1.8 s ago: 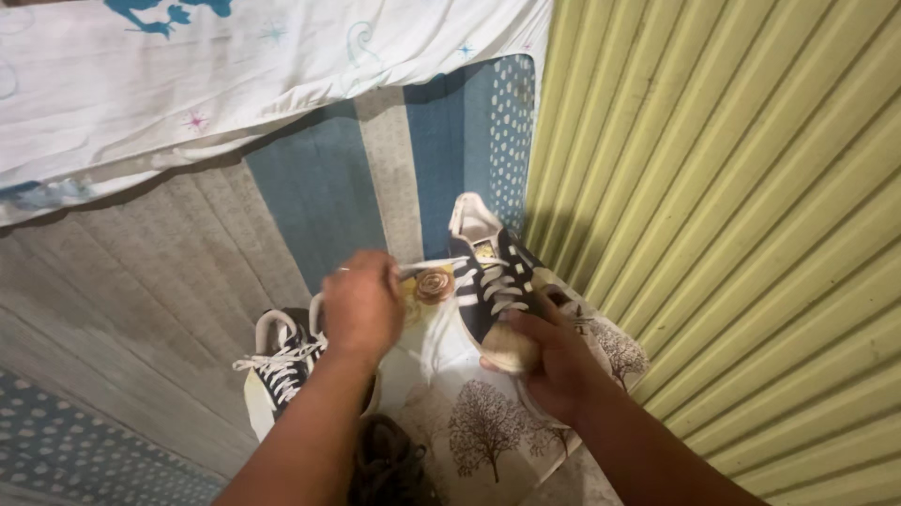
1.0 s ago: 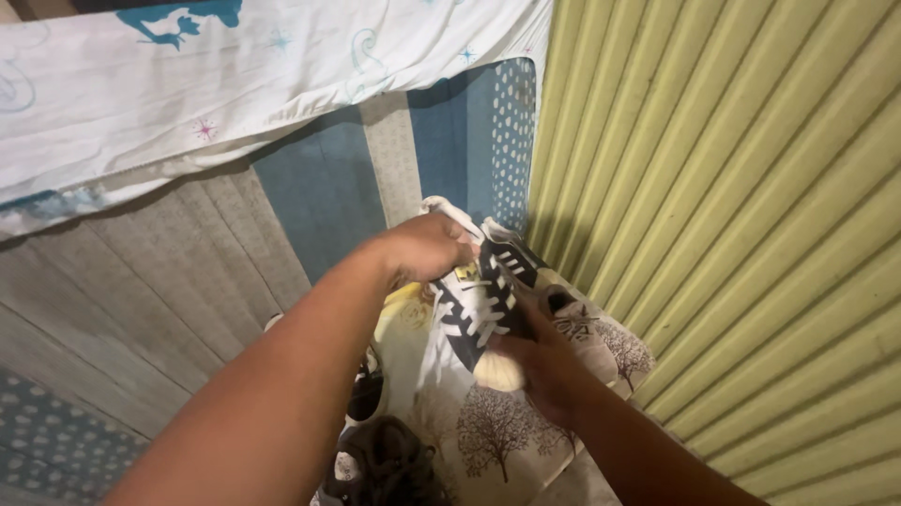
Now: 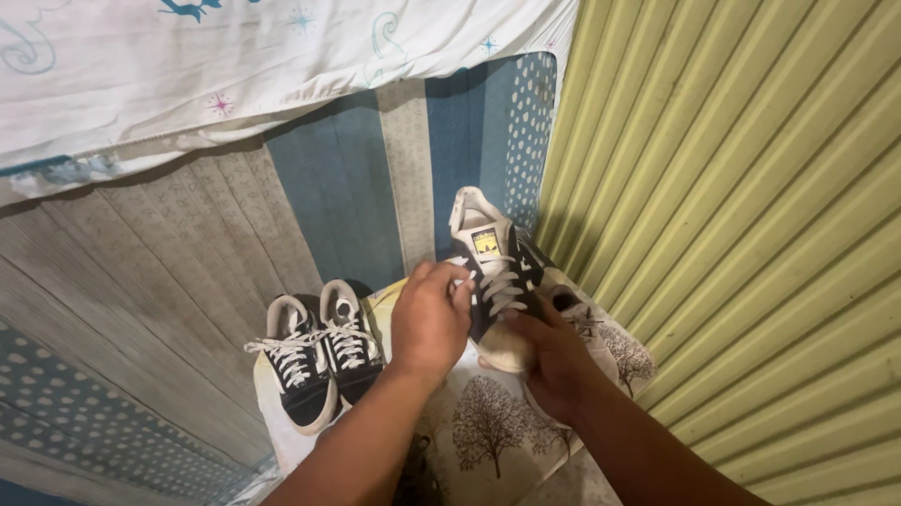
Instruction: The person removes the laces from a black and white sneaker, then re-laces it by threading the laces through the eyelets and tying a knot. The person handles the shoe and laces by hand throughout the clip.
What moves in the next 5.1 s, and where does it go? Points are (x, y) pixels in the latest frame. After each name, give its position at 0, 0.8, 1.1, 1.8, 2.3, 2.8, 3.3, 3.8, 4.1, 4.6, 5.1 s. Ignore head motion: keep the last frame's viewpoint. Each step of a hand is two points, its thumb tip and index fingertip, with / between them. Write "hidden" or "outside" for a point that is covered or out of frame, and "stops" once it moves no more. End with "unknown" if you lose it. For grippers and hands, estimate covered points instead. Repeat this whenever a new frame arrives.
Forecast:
black sneaker with white stripes and cream toe: (493, 278) (484, 318) (496, 337) (491, 322) (489, 321) (476, 327) (476, 321) (467, 317) (471, 314) (469, 283) (446, 274)
white shoelace: (493, 285) (467, 305) (445, 301) (497, 321) (488, 323) (474, 323) (474, 318) (467, 315) (472, 311) (483, 281) (459, 268)
left hand: (464, 289)/(466, 277) (394, 244)/(404, 238) (244, 90)/(244, 85) (491, 339)/(472, 332) (474, 293)/(480, 306) (450, 280)/(447, 289) (468, 287)/(475, 282) (463, 279)/(463, 276) (475, 274)/(477, 268) (424, 297)/(478, 319) (421, 265)/(466, 270)
right hand: (513, 318)/(508, 287) (504, 346)/(499, 326) (516, 364)/(513, 347) (507, 350)/(497, 335) (501, 349)/(499, 324) (495, 351)/(488, 328) (486, 346)/(503, 318) (484, 346)/(488, 313) (486, 352)/(492, 319) (494, 311)/(465, 304) (498, 286)/(487, 296)

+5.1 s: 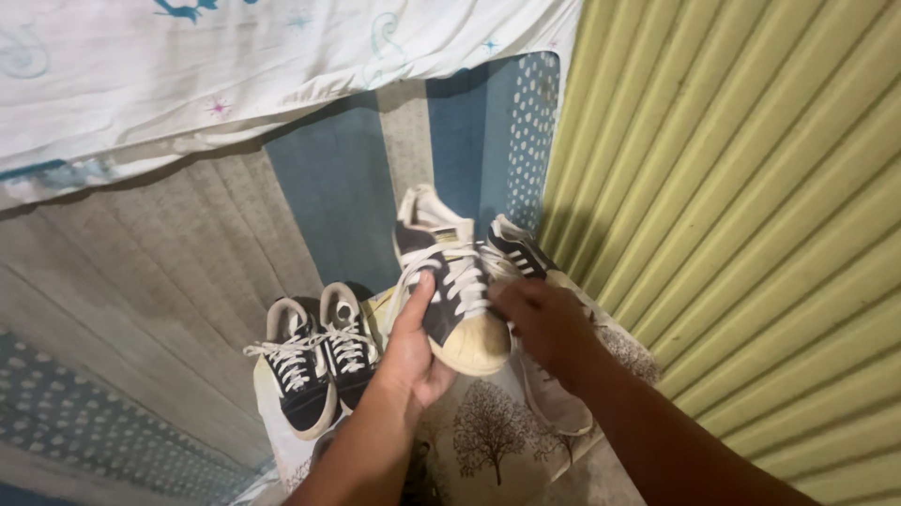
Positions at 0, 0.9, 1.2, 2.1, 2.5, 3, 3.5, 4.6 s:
black sneaker with white stripes and cream toe: (450, 281) (447, 289) (433, 287) (400, 318) (416, 308) (457, 297) (464, 301) (469, 287)
white shoelace: (463, 274) (457, 286) (447, 281) (445, 292) (437, 306) (479, 299) (485, 301) (487, 283)
left hand: (424, 272)/(471, 277) (390, 270)/(460, 281) (365, 271)/(448, 281) (343, 305)/(412, 312) (362, 289)/(429, 296) (412, 278)/(464, 291) (424, 281)/(475, 293) (412, 269)/(482, 280)
right hand: (503, 293)/(492, 303) (546, 297)/(547, 293) (519, 292)/(520, 304) (694, 255)/(686, 245) (611, 236)/(602, 228) (495, 271)/(489, 271) (491, 267)/(493, 267) (527, 252)/(520, 270)

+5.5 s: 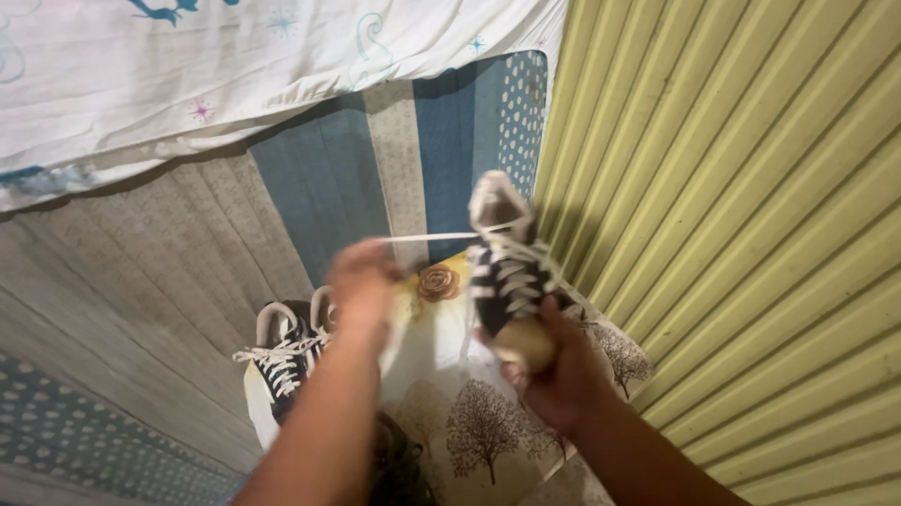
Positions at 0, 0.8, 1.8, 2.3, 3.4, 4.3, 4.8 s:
black sneaker with white stripes and cream toe: (510, 275) (518, 274) (517, 305) (487, 311) (473, 310) (461, 311) (454, 313)
white shoelace: (507, 263) (523, 271) (484, 286) (485, 308) (467, 305) (458, 306) (451, 311)
left hand: (373, 267)/(385, 257) (457, 252)/(459, 258) (275, 215)/(285, 219) (477, 262)/(470, 275) (457, 266)/(459, 265) (448, 262)/(447, 259) (436, 269)/(442, 265)
right hand: (550, 299)/(514, 306) (561, 292)/(514, 295) (552, 323)/(518, 328) (526, 332)/(492, 336) (504, 327)/(467, 337) (489, 328)/(463, 335) (482, 333)/(457, 346)

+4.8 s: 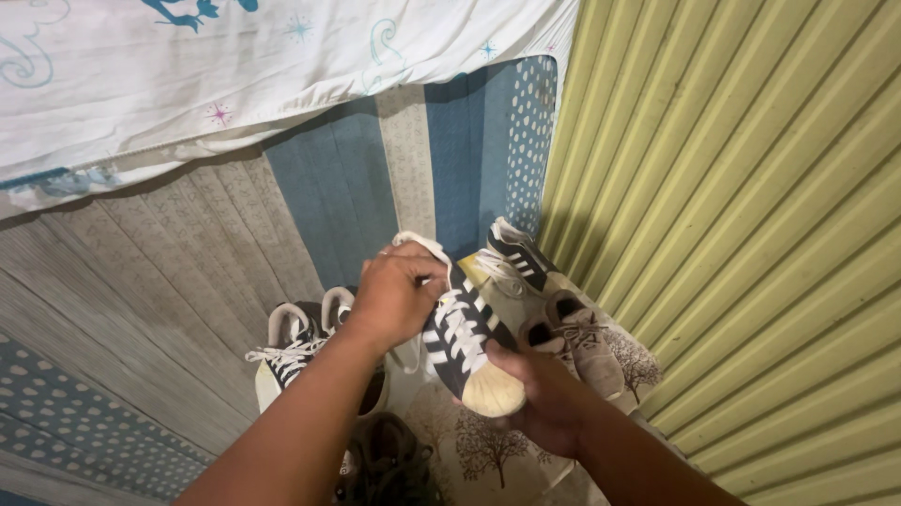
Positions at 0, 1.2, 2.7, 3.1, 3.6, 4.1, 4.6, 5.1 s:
black sneaker with white stripes and cream toe: (463, 326) (467, 321) (486, 323) (491, 314) (477, 332) (464, 295) (460, 281) (415, 276)
white shoelace: (460, 323) (461, 319) (478, 312) (488, 305) (473, 322) (407, 284) (481, 280) (435, 273)
left hand: (446, 282)/(451, 278) (446, 283)/(452, 282) (475, 266)/(482, 264) (474, 258)/(482, 267) (458, 250)/(439, 213) (502, 259)/(477, 197) (419, 269)/(474, 279) (369, 269)/(435, 275)
right hand: (491, 346)/(466, 359) (496, 340)/(476, 334) (492, 253)/(478, 250) (486, 252)/(489, 242) (471, 285)/(471, 263) (494, 262)/(482, 268) (522, 256)/(509, 257) (596, 281)/(595, 291)

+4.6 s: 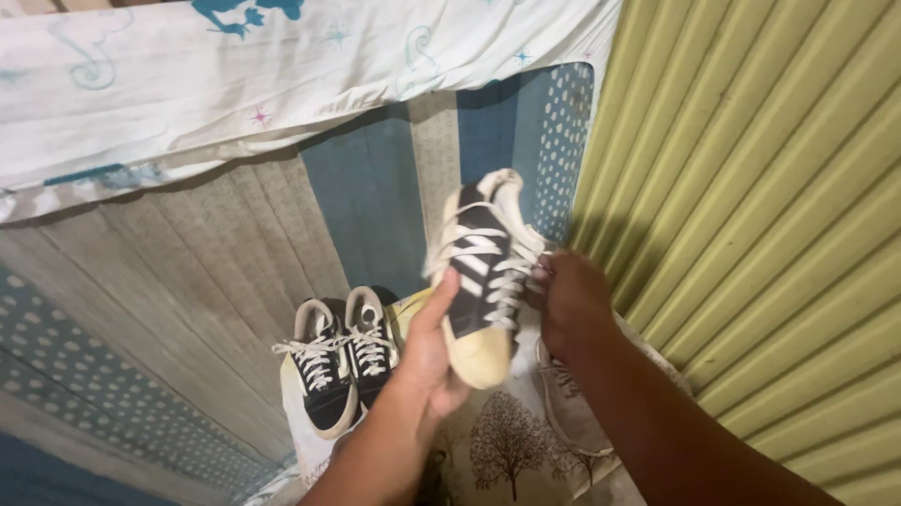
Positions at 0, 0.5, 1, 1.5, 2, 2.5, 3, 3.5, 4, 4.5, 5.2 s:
black sneaker with white stripes and cream toe: (487, 277) (444, 270) (496, 275) (488, 333) (491, 332) (485, 313) (496, 304) stops
white shoelace: (507, 277) (461, 267) (500, 271) (490, 327) (491, 329) (488, 307) (498, 320) (499, 320) (500, 322) (497, 304) (497, 296)
left hand: (448, 263)/(502, 276) (399, 260)/(463, 270) (433, 243)/(426, 276) (486, 279)/(480, 289) (492, 284)/(489, 294) (507, 259)/(510, 265) (504, 295)/(502, 296) (465, 317)/(465, 316) (473, 296)/(478, 306) (507, 286)/(506, 290) (474, 273)/(485, 277)
right hand: (551, 254)/(537, 254) (626, 284)/(623, 294) (514, 306)/(502, 300) (548, 342)/(494, 348) (535, 344)/(485, 345) (521, 338)/(520, 332) (525, 302)/(530, 309) (538, 301)/(540, 306) (522, 288)/(518, 292) (508, 269)/(506, 272) (517, 285)/(517, 287)

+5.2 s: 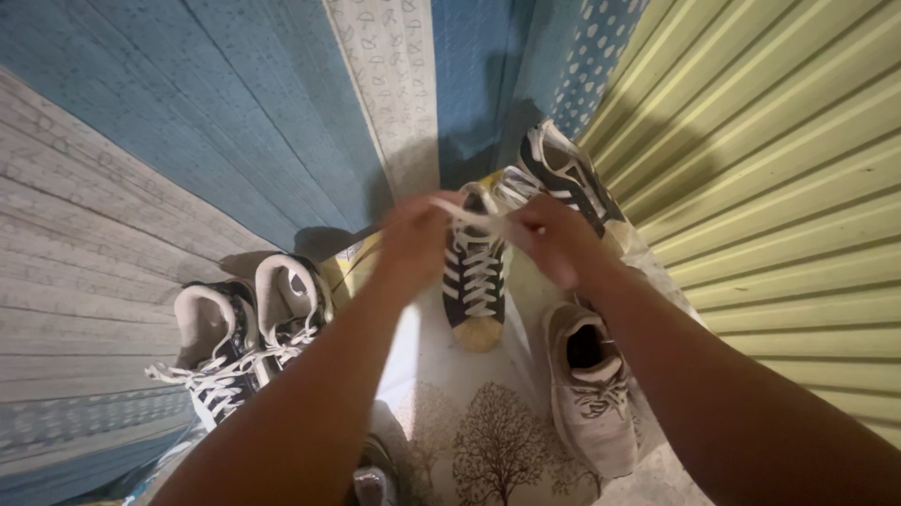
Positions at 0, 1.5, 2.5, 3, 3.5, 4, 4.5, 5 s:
black sneaker with white stripes and cream toe: (476, 270) (476, 270) (476, 270) (476, 270) (470, 250) (457, 273) (356, 393) (444, 348)
white shoelace: (479, 249) (481, 267) (484, 279) (480, 267) (475, 248) (458, 262) (392, 327) (461, 307)
left hand: (442, 214)/(460, 214) (489, 233)/(497, 231) (484, 250)/(487, 259) (427, 247)/(435, 267) (447, 249)/(446, 232) (484, 173)/(465, 205) (414, 124)/(413, 281) (457, 249)/(443, 252)
right hand: (511, 232)/(511, 230) (506, 233)/(488, 221) (497, 264)/(492, 270) (515, 263)/(516, 261) (497, 292)/(527, 266) (519, 275)/(483, 290) (477, 363)/(442, 374) (520, 352)/(488, 360)

